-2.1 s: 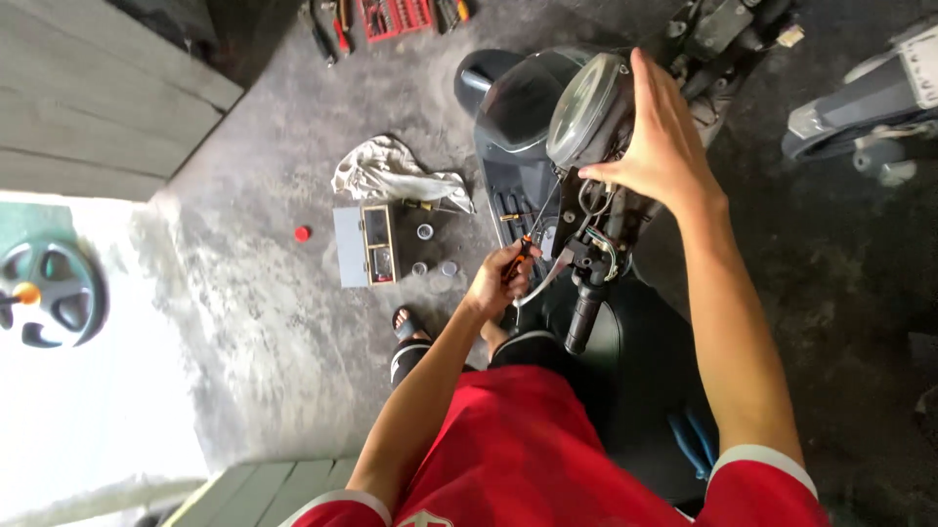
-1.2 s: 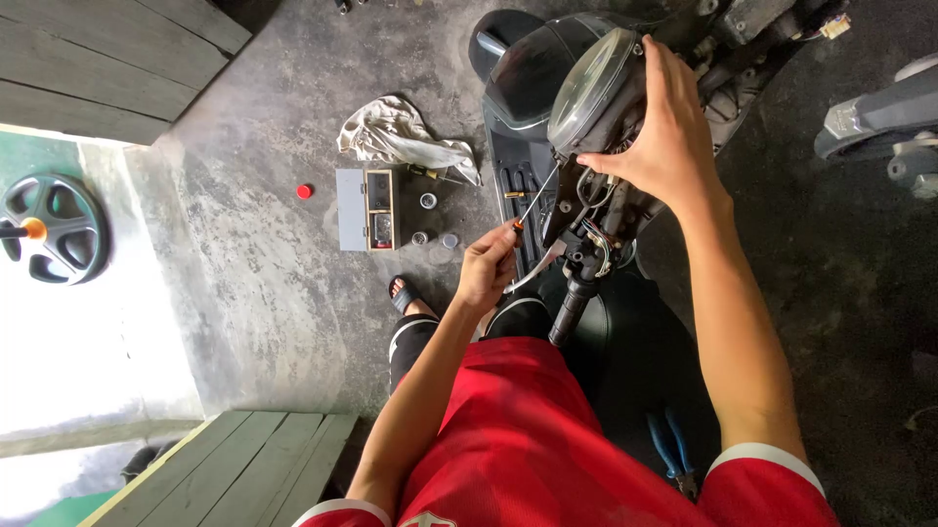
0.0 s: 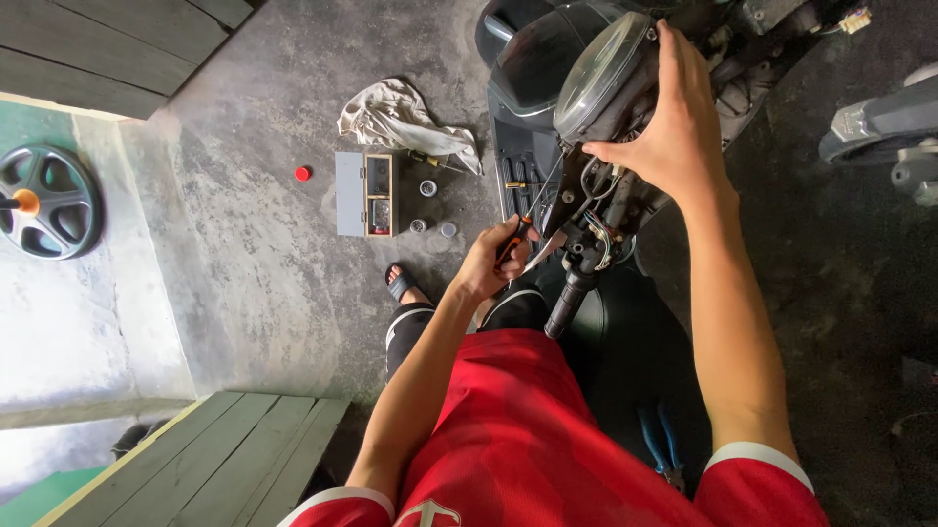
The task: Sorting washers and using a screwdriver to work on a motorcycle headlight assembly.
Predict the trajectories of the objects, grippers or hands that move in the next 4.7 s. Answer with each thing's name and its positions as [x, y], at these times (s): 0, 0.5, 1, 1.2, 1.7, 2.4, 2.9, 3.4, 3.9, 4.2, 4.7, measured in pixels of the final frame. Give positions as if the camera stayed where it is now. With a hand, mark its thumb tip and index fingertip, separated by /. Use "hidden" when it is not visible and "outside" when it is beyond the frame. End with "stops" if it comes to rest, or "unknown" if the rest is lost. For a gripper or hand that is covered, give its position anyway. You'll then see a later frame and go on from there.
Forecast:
left hand: [510, 216]/[533, 233] [505, 218]/[529, 232] [510, 219]/[531, 227] [518, 223]/[532, 234] [517, 223]/[531, 238] [518, 221]/[513, 207] [524, 221]/[517, 205] [519, 219]/[517, 216] [521, 218]/[519, 209] [515, 213]/[538, 225] [516, 211]/[538, 215]

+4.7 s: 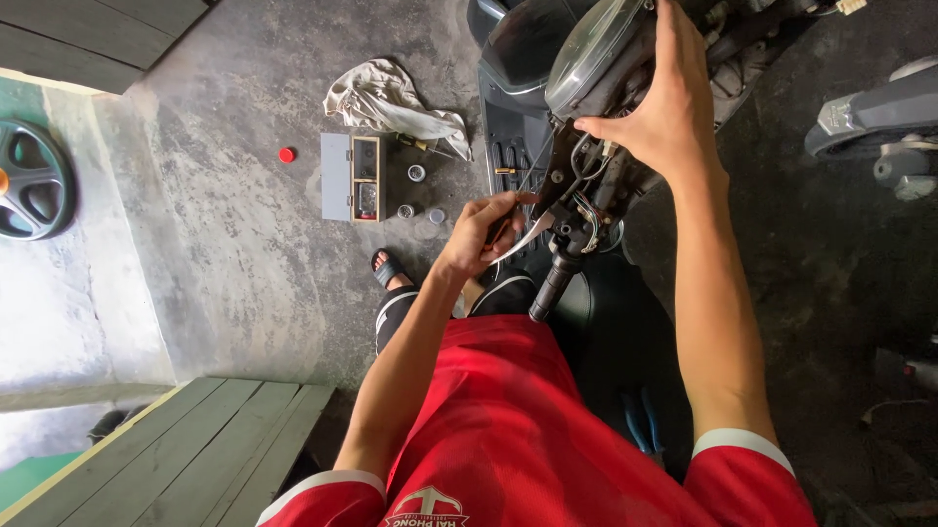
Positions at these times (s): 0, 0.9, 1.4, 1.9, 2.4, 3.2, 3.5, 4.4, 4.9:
orange and black screwdriver: [517, 195] [515, 189] [511, 176] [511, 182] [518, 184] stops
left hand: [509, 196]/[531, 200] [516, 198]/[511, 181] [520, 200]/[517, 175] [515, 196]/[517, 182] [513, 195]/[533, 184] [519, 194]/[516, 176] [509, 190]/[533, 194] [511, 193]/[521, 191] [502, 190]/[524, 192]

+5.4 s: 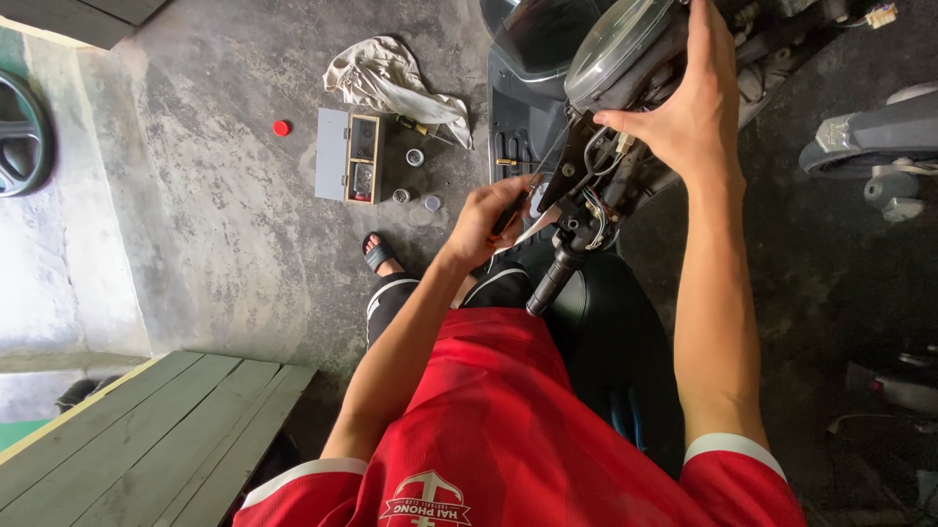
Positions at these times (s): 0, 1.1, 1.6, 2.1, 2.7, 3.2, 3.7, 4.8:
orange and black screwdriver: [531, 180] [515, 177] [510, 175] [513, 180] [522, 184] [529, 187] [529, 179] [523, 175]
left hand: [515, 185]/[530, 176] [517, 191]/[513, 181] [513, 190]/[512, 181] [511, 195]/[501, 190] [516, 197]/[511, 199] [504, 190]/[528, 207] [501, 221]/[498, 206] [482, 216]/[487, 214]
right hand: [602, 119]/outside [597, 121]/[692, 1] [598, 121]/[689, 1] [593, 119]/outside [606, 132]/[693, 83] [554, 153]/[544, 146] [556, 141]/[550, 133] [551, 142]/[549, 135]

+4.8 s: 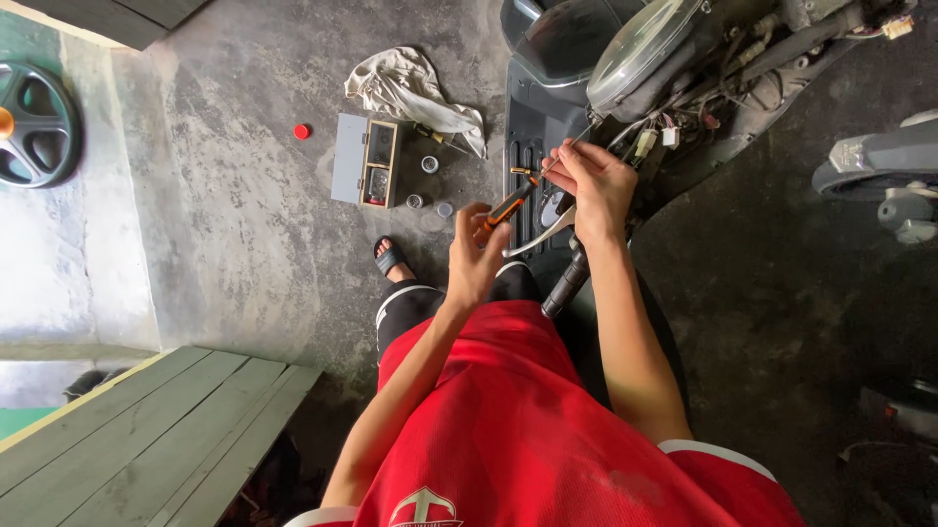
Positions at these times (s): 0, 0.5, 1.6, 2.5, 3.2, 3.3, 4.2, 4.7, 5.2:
orange and black screwdriver: [535, 180] [538, 181] [540, 184] [540, 189] [538, 187] [540, 188] [534, 184] [531, 189] [512, 228]
left hand: [494, 219]/[497, 217] [480, 210]/[506, 239] [507, 228]/[497, 223] [492, 218]/[515, 232] [495, 212]/[509, 232] [495, 208]/[515, 238] [499, 208]/[505, 220] [489, 208]/[506, 231] [487, 225]/[508, 240]
right hand: [564, 150]/[562, 143] [600, 127]/[582, 113] [601, 125]/[591, 117] [596, 125]/[588, 118] [599, 126]/[586, 117] [599, 127]/[586, 117] [596, 123]/[585, 114] [595, 129]/[583, 122] [581, 174]/[573, 161]

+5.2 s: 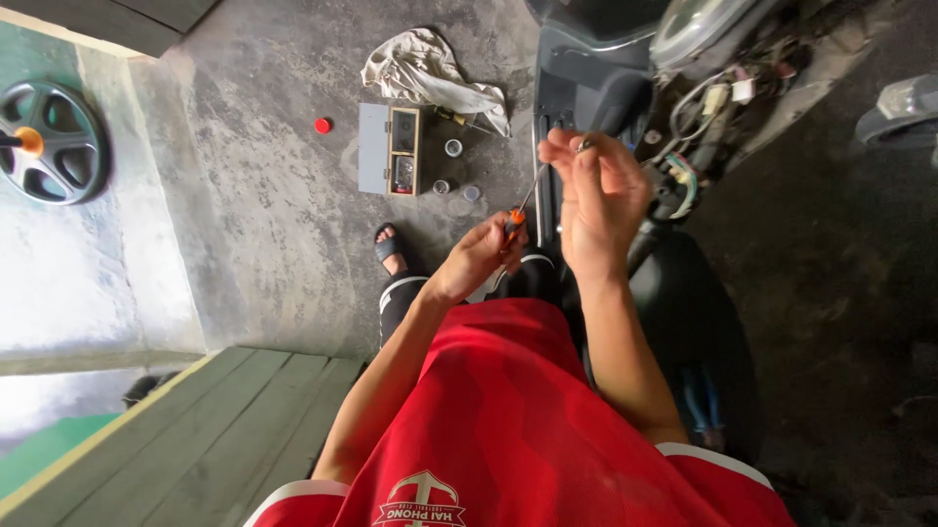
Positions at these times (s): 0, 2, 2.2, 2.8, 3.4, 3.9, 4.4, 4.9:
orange and black screwdriver: [519, 214] hidden [479, 166] [492, 181] [441, 171] [435, 173] stops
white plastic jar of washers: [453, 148] [453, 148] [453, 148] [453, 148] [453, 148] [460, 175] [459, 188] [462, 188]
small metal screw: [585, 143] hidden hidden [488, 195] stops
right hand: [584, 149]/[575, 135] [489, 163]/[486, 166] [500, 166]/[494, 170] [503, 196]/[502, 197] [477, 185]/[480, 168] [458, 184]/[459, 166] [463, 189]/[464, 183] [464, 186]/[464, 186]

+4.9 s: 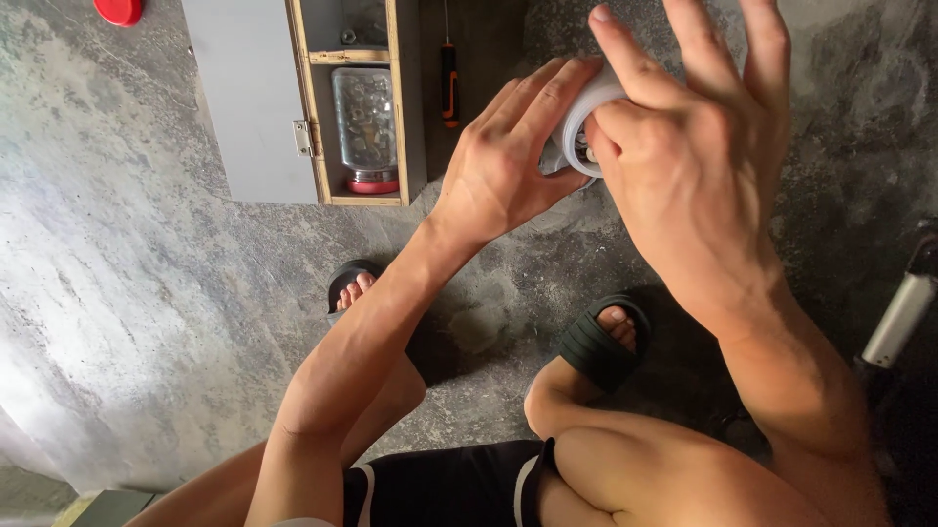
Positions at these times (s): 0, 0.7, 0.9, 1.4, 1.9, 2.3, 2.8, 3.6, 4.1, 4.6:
white plastic jar of washers: [598, 123] [530, 87] [483, 78] [451, 80] [464, 89] [522, 133] [529, 138] [571, 149] [550, 156] [531, 166]
left hand: [585, 174]/[582, 55] [548, 137]/[490, 40] [515, 128]/[443, 33] [489, 128]/[399, 41] [496, 136]/[405, 48] [530, 177]/[452, 89] [548, 170]/[459, 88] [570, 195]/[485, 112] [551, 194]/[493, 115] [548, 192]/[487, 119]
right hand: [616, 121]/[616, 117] [701, 107]/[715, 111] [642, 93]/[645, 84] [619, 92]/[622, 63] [619, 89]/[617, 59] [634, 116]/[641, 74] [645, 105]/[654, 70] [580, 226]/[556, 194] [553, 203]/[532, 174] [537, 196]/[549, 191]

